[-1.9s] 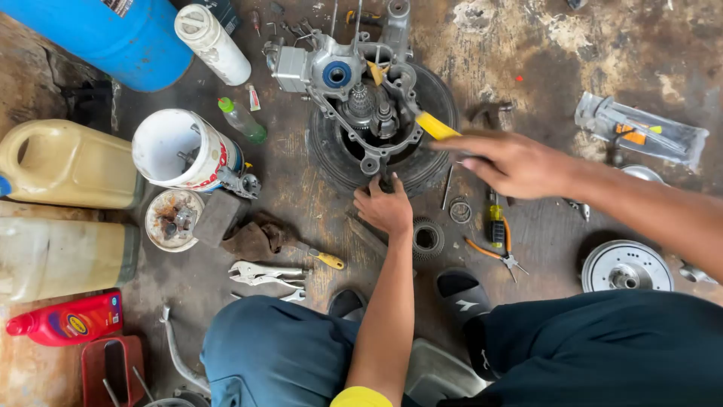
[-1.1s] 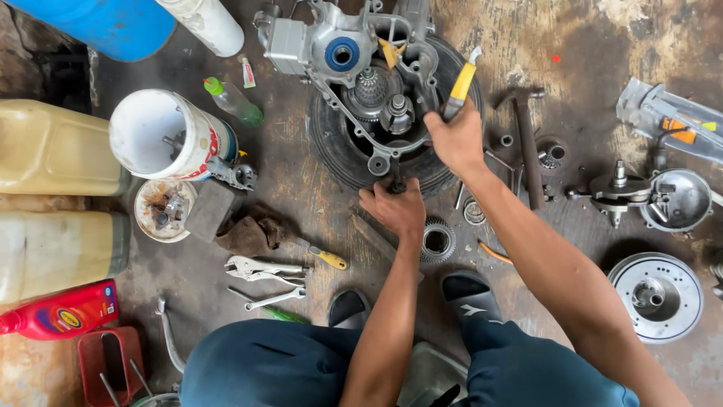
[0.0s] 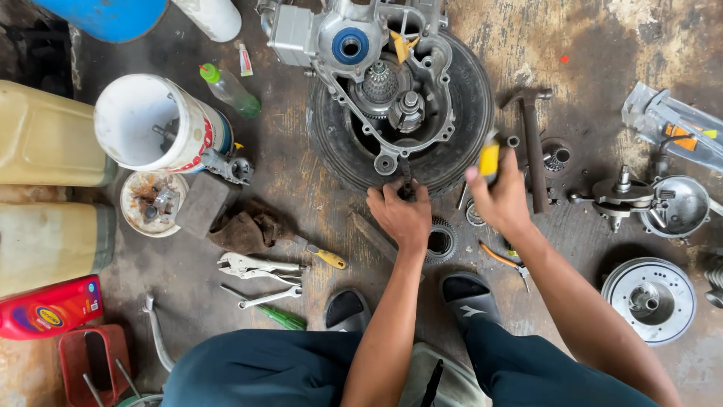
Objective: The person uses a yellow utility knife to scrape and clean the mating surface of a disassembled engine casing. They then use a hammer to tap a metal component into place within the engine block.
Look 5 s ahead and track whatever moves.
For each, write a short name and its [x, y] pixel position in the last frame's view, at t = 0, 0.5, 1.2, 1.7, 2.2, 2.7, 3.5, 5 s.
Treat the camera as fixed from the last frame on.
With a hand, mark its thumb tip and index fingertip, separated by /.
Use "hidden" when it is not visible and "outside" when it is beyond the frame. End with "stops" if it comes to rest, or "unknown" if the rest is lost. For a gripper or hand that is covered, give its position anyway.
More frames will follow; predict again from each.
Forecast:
yellow utility knife: [488, 158] [433, 179] [419, 180] [418, 180] [420, 181] [417, 177] [414, 176] [430, 174]
small dark metal shaft part: [407, 187] [408, 194] [407, 199] [407, 201] [407, 201] [405, 202] [405, 203] [408, 198]
left hand: [410, 184]/[404, 186] [411, 183]/[407, 194] stops
right hand: [470, 168]/[487, 159] [439, 187]/[436, 175] [426, 181]/[433, 192] [424, 180]/[432, 189] [426, 188]/[430, 185] [422, 180]/[429, 182] [419, 187]/[426, 183] [435, 178]/[440, 177]

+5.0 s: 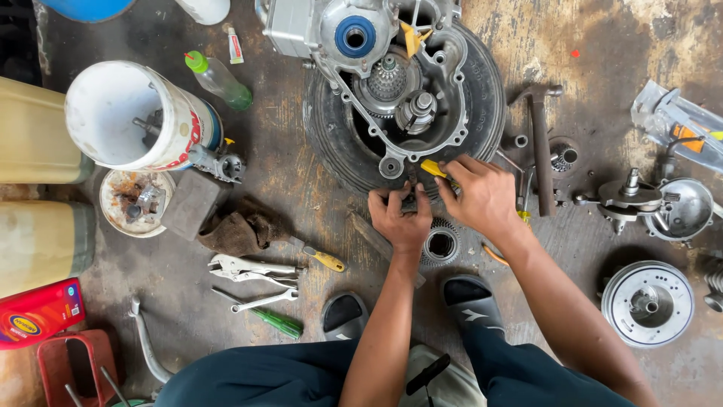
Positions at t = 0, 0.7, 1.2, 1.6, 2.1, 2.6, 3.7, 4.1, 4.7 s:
yellow utility knife: [434, 170] [426, 179] [417, 175] [418, 177] [416, 176] [496, 181] [450, 159] [443, 162] [446, 166]
right hand: [439, 175]/[445, 173] [432, 183]/[437, 183] [420, 185]/[425, 175] [422, 190]/[430, 185] [421, 186]/[428, 183] [493, 185]/[498, 179] [449, 167]/[448, 155] [444, 170]/[448, 161] [446, 174]/[454, 163]

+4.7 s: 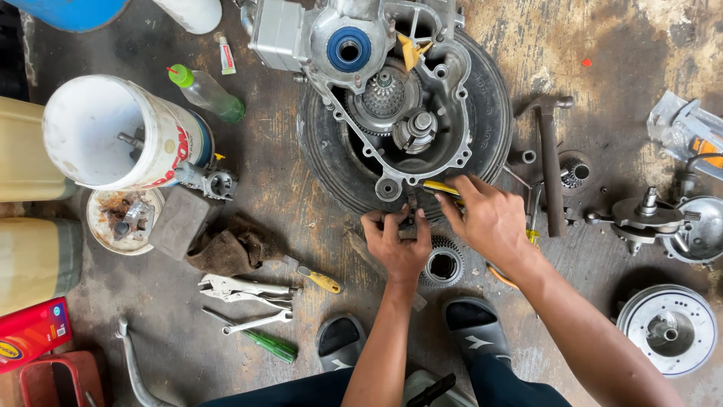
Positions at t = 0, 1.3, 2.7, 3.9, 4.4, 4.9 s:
yellow utility knife: [442, 189] [428, 186] [432, 195] stops
right hand: [441, 197]/[450, 185] [430, 192]/[441, 191] [422, 202]/[442, 201] [419, 207]/[438, 202] stops

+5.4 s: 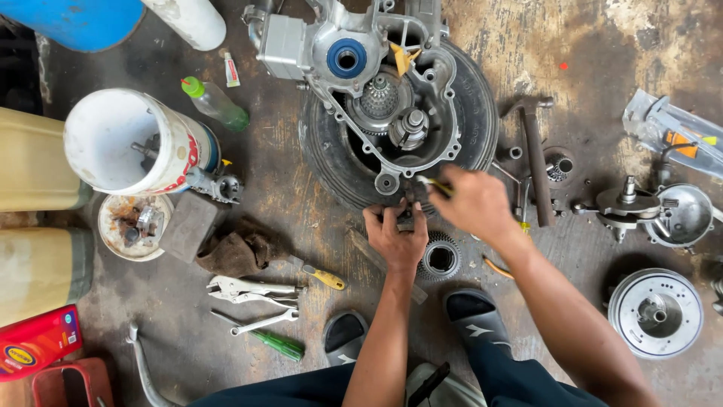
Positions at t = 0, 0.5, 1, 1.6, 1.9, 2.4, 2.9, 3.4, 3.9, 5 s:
yellow utility knife: [438, 188] [502, 205] [506, 232] stops
flat metal file: [375, 258] [375, 258] [375, 258] [375, 258] [375, 258] [375, 258] [375, 258] [375, 258] [375, 258] [460, 228]
small dark metal shaft part: [408, 208] [411, 202] [424, 196] [413, 191] [411, 190] [415, 191] [414, 189] [417, 193] stops
left hand: [411, 202]/[406, 211] [415, 201]/[410, 204] [401, 186]/[379, 166] [397, 184]/[379, 166] [398, 185]/[379, 164] [396, 185]/[378, 163] [400, 186]/[381, 162] [399, 184]/[381, 164] [395, 188]/[378, 168] [359, 181]/[361, 166]
right hand: [432, 190]/[446, 187] [495, 210]/[504, 202] [405, 198]/[420, 184] [400, 193]/[416, 183] [405, 192]/[419, 183] [399, 205]/[415, 184] [407, 195]/[415, 178] [409, 190]/[415, 179] [432, 199]/[434, 171] [470, 241]/[467, 216]

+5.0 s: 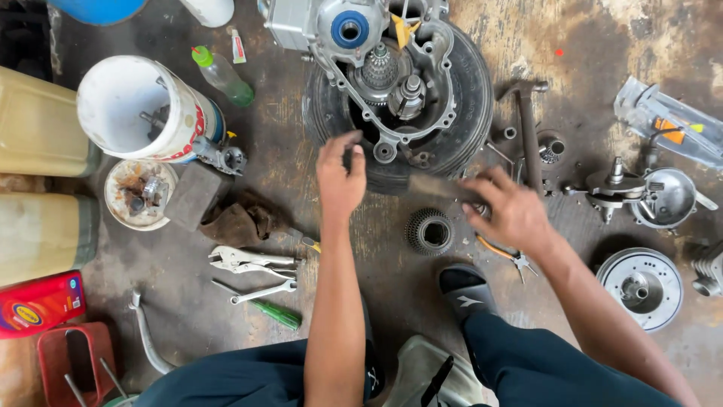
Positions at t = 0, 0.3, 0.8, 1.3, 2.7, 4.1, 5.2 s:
yellow utility knife: [500, 207] [500, 207] [500, 207] [500, 207] [500, 207] [489, 191] [472, 189]
flat metal file: [454, 191] [462, 149] [471, 139] [485, 148] [412, 207] [415, 201] [415, 201]
left hand: [360, 150]/[363, 135] [374, 152]/[381, 140] [377, 152]/[383, 146] [376, 151]/[384, 142] [372, 153]/[379, 142] [373, 131]/[377, 149] [370, 133]/[377, 149]
right hand: [464, 211]/[463, 187] [447, 164]/[451, 153] [458, 153]/[461, 149] [465, 165]/[472, 157] [405, 214]/[399, 213] [487, 181]/[515, 161] [451, 174]/[451, 162]

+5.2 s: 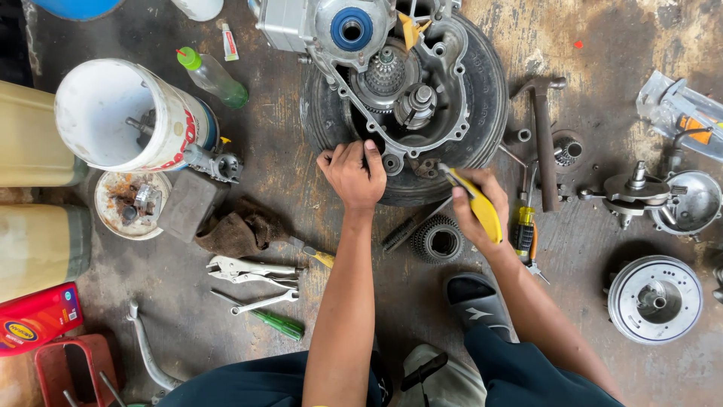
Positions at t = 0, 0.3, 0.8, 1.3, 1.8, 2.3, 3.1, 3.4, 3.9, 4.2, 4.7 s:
yellow utility knife: [479, 206] [458, 185] [462, 176] [459, 184] [457, 179] stops
right hand: [456, 188]/[456, 175] [434, 179]/[437, 165] stops

